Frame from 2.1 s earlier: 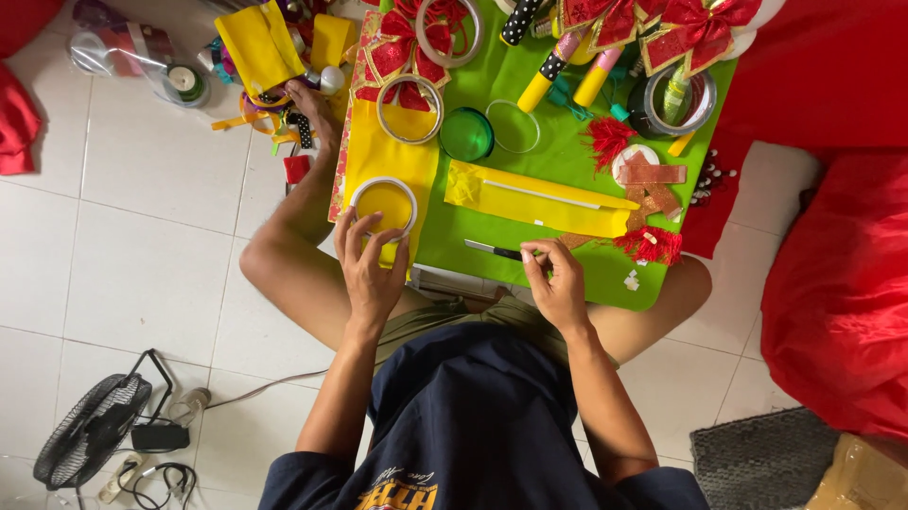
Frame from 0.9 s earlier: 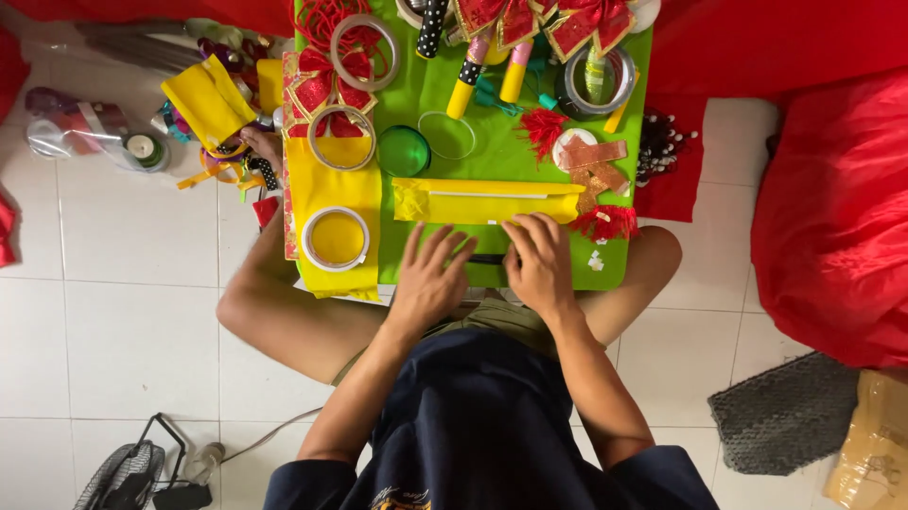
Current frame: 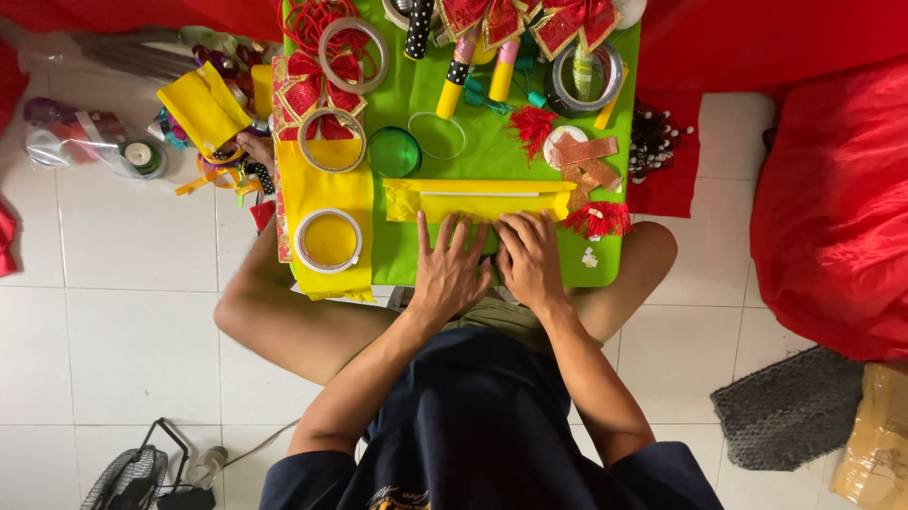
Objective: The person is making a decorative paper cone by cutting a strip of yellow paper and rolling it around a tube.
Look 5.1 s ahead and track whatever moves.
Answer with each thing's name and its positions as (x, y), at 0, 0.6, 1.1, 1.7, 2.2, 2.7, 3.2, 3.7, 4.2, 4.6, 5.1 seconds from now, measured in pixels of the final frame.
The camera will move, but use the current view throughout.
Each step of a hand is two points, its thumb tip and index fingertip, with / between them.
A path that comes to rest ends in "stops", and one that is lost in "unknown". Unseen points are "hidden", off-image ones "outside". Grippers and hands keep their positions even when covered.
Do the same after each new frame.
left hand: (487, 262)/(485, 224) (457, 264)/(466, 245) (455, 251)/(464, 237) (443, 254)/(449, 237) (455, 241)/(459, 215) (454, 243)/(456, 216) (453, 244)/(456, 216) (454, 241)/(463, 223) (478, 223)/(467, 216) (478, 211)/(477, 221) (476, 223)/(474, 222)
right hand: (503, 242)/(495, 222) (509, 235)/(504, 222) (492, 224)/(497, 223) (494, 220)/(475, 204) (487, 220)/(472, 205) (489, 221)/(469, 204) (487, 219)/(482, 207) (486, 219)/(485, 219) (487, 217)/(491, 212) (489, 218)/(495, 217) (490, 225)/(495, 216)

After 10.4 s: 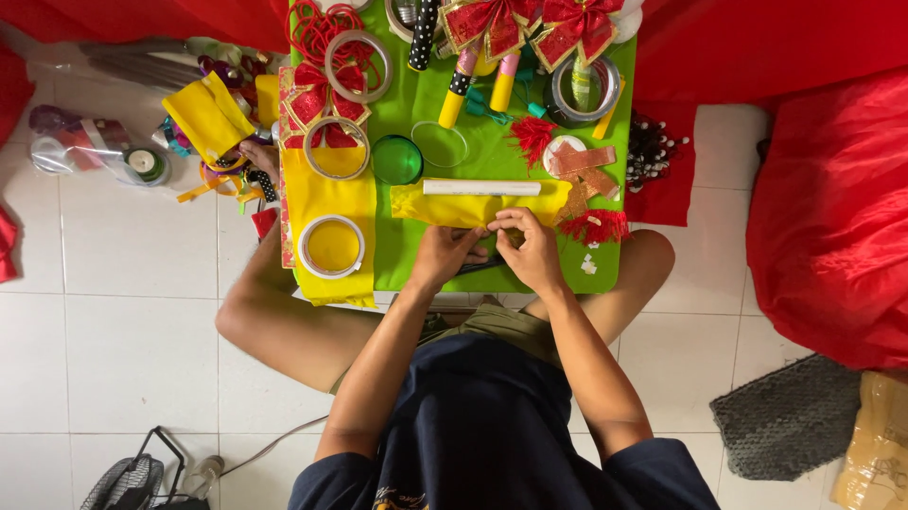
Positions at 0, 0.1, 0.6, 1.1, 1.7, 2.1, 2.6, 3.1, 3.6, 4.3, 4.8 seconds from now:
left hand: (479, 231)/(473, 219) (479, 232)/(472, 218) (475, 233)/(471, 219) (474, 233)/(471, 221) (477, 234)/(475, 225) (477, 235)/(473, 222) (476, 235)/(474, 225) (479, 236)/(474, 229) (483, 255)/(481, 255) (453, 189)/(454, 174) (447, 204)/(452, 193)
right hand: (499, 233)/(497, 217) (500, 234)/(496, 218) (492, 233)/(497, 217) (489, 233)/(499, 217) (489, 232)/(498, 217) (489, 232)/(496, 216) (491, 233)/(498, 219) (552, 230)/(564, 223) (588, 248)/(610, 236) (518, 201)/(514, 187) (501, 203)/(501, 191)

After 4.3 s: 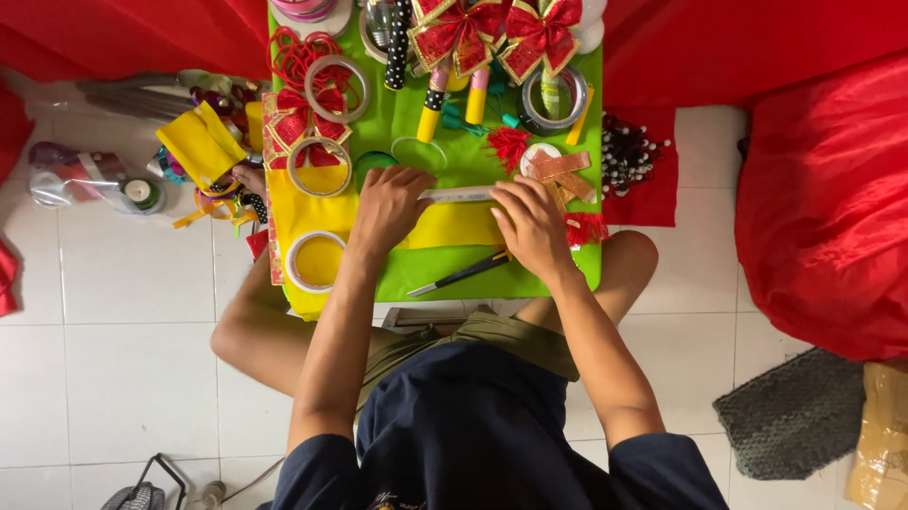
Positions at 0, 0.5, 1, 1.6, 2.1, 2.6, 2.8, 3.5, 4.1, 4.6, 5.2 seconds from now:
yellow paper strip: (457, 224) (455, 226) (456, 228) (458, 229) (459, 230) (450, 257) (443, 249) (445, 245) (446, 243) (455, 237) (460, 233)
white tube: (460, 194) (458, 204) (457, 206) (461, 211) (462, 214) (449, 232) (443, 223) (444, 224) (446, 229) (455, 223) hidden
left hand: (433, 200)/(432, 185) (429, 214)/(432, 203) (425, 209)/(433, 204) (419, 215)/(433, 205) (420, 216)/(430, 214) (402, 244)/(414, 230) (409, 237)/(416, 224) (410, 239)/(423, 228) (422, 243)/(422, 226) (435, 233)/(443, 214) (440, 235)/(440, 228)
right hand: (495, 207)/(491, 194) (482, 211)/(480, 199) (489, 209)/(481, 201) (496, 216)/(490, 202) (497, 219)/(476, 200) (482, 234)/(468, 219) (478, 227)/(466, 212) (475, 224)/(465, 214) (477, 225)/(471, 218) (472, 222)/(474, 218) (494, 209)/(487, 203)

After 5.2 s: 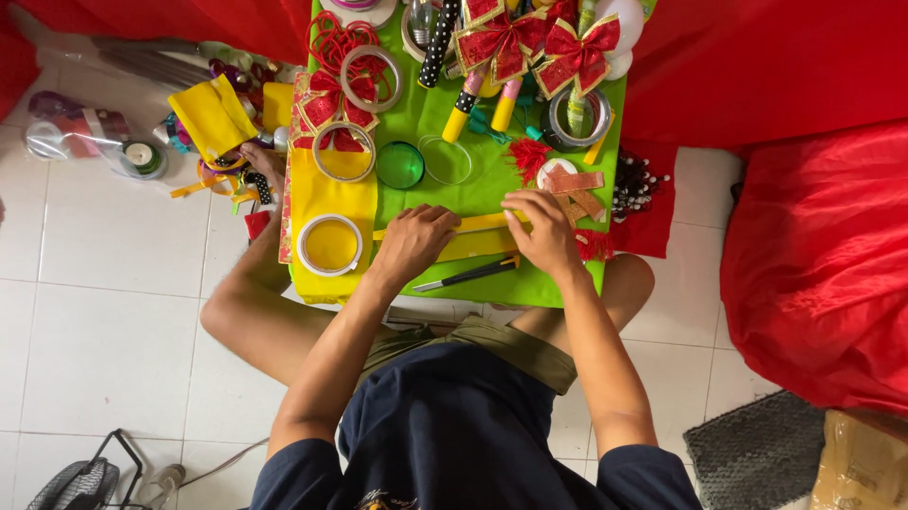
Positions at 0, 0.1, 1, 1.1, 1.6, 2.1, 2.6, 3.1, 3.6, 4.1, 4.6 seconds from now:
yellow paper strip: (475, 234) (476, 234) (471, 236) (472, 236) (472, 237) (474, 239) (473, 240) (472, 242) (475, 245) (474, 250) (475, 256)
left hand: (454, 234)/(455, 226) (455, 235)/(455, 227) (453, 239)/(451, 228) (453, 241)/(450, 229) (445, 243)/(449, 234) (447, 247)/(449, 237) (452, 251)/(451, 241) (453, 250)/(451, 245) (458, 251)/(457, 247) (462, 255)/(461, 256) (454, 268)/(458, 262)
right hand: (509, 215)/(504, 209) (506, 211)/(499, 203) (494, 232)/(485, 217) (499, 232)/(489, 217) (500, 236)/(493, 220) (512, 238)/(504, 220) (503, 239)/(492, 228) (498, 242)/(490, 232) (498, 247)/(491, 240) (497, 254)/(491, 249) (493, 261)/(489, 249)

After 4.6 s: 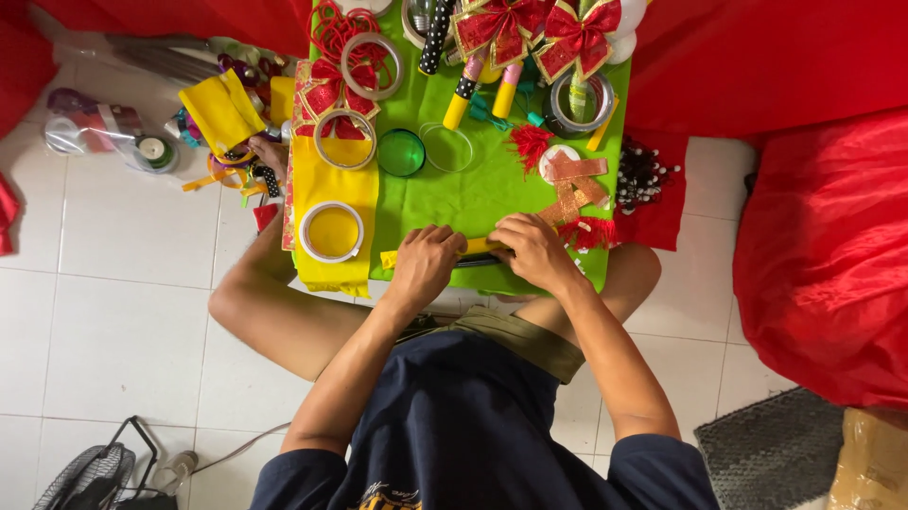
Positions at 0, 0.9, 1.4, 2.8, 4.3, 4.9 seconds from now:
yellow paper strip: (477, 245) (462, 188) (497, 187) (488, 241) (476, 274) (499, 273)
left hand: (455, 258)/(459, 251) (460, 220)/(468, 202) (500, 206)/(517, 179) (496, 248)/(505, 206) (463, 262)/(454, 246) (495, 269)/(483, 249)
right hand: (494, 251)/(490, 239) (508, 266)/(497, 247) (508, 268)/(499, 248) (499, 284)/(485, 264) (475, 295)/(477, 267) (496, 291)/(496, 262)

